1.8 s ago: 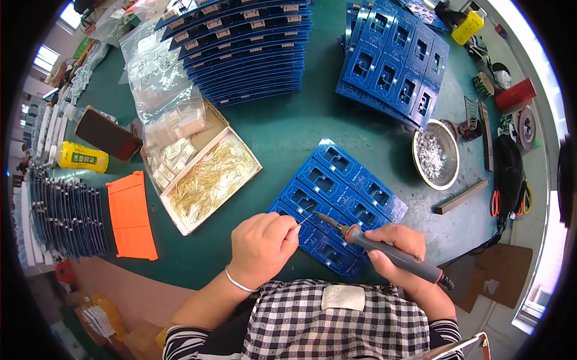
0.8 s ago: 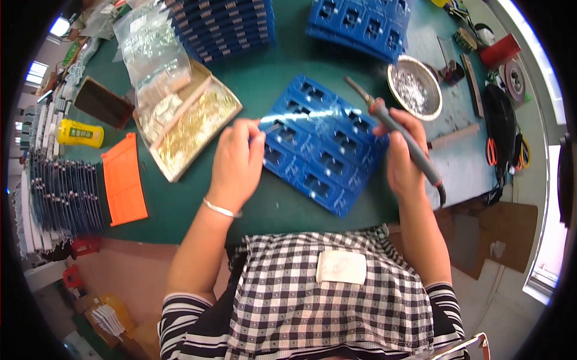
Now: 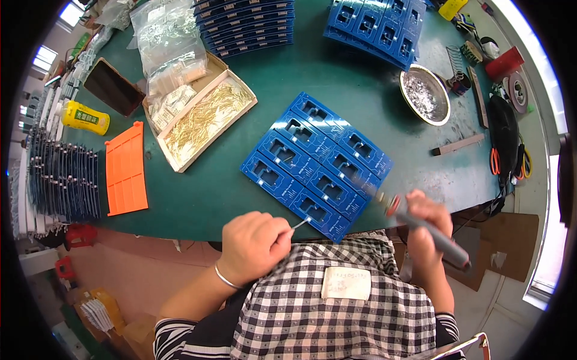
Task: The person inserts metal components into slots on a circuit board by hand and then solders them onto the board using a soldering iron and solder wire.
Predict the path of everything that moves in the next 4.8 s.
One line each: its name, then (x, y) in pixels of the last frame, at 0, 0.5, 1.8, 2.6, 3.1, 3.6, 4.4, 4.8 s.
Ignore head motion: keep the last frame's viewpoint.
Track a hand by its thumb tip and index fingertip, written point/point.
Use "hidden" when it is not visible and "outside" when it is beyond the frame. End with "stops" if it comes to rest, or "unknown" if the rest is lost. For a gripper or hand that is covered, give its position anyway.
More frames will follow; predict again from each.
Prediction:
gray and red soldering iron: (417, 223) (387, 248) (390, 239) (391, 235) (376, 236) (393, 222) (412, 200) (405, 196)
thin silver solder wire: (298, 225) (305, 215) (306, 213) (289, 203) (296, 207) (307, 189) (321, 173) (328, 164)
left hand: (286, 229)/(282, 232) (293, 219)/(290, 220) (296, 216)/(294, 214) (281, 208)/(279, 206) (287, 211)/(286, 210) (295, 194)/(295, 190) (308, 182)/(309, 175) (318, 171)/(317, 166)
right hand: (414, 236)/(411, 211) (376, 254)/(377, 237) (375, 243)/(375, 228) (376, 243)/(376, 226) (364, 243)/(364, 226) (380, 229)/(382, 210) (396, 209)/(396, 193) (392, 203)/(391, 185)

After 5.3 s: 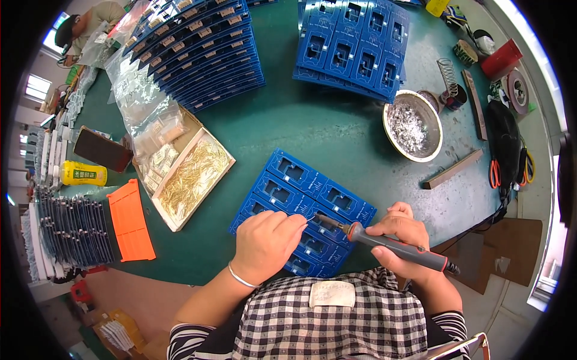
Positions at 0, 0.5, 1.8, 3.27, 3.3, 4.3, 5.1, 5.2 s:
gray and red soldering iron: (386, 245) (402, 226) (409, 229) (407, 254) (406, 254) (391, 275) (379, 292) (377, 293)
thin silver solder wire: (309, 220) (317, 200) (333, 199) (327, 234) (327, 234) (316, 252) (303, 271) (304, 269)
left hand: (300, 227)/(298, 222) (302, 205)/(304, 203) (321, 205)/(322, 200) (315, 236)/(316, 236) (315, 237)/(317, 236) (306, 255)/(305, 255) (296, 272)/(295, 273) (297, 272)/(296, 273)
right hand: (371, 254)/(371, 235) (387, 233)/(388, 215) (395, 235)/(393, 217) (393, 260)/(393, 245) (392, 260)/(391, 245) (376, 281)/(376, 266) (365, 298)/(365, 283) (362, 299)/(363, 285)

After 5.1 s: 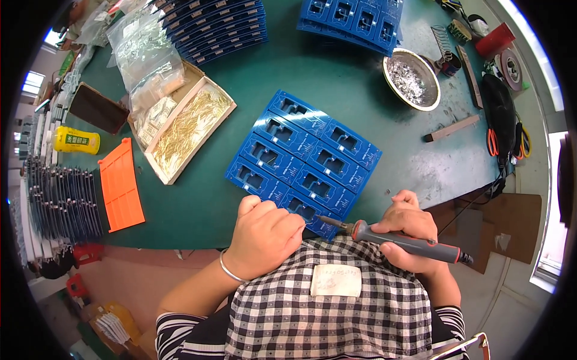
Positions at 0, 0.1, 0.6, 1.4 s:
gray and red soldering iron: (394, 241) (391, 242) (398, 198) (378, 186)
thin silver solder wire: (307, 224) (308, 222) (299, 212) (263, 183)
left hand: (298, 227)/(298, 226) (300, 227)/(299, 226) (291, 217)/(290, 210) (246, 194)/(244, 190)
right hand: (379, 248)/(378, 232) (376, 250)/(375, 234) (381, 241)/(378, 198) (376, 198)/(367, 173)

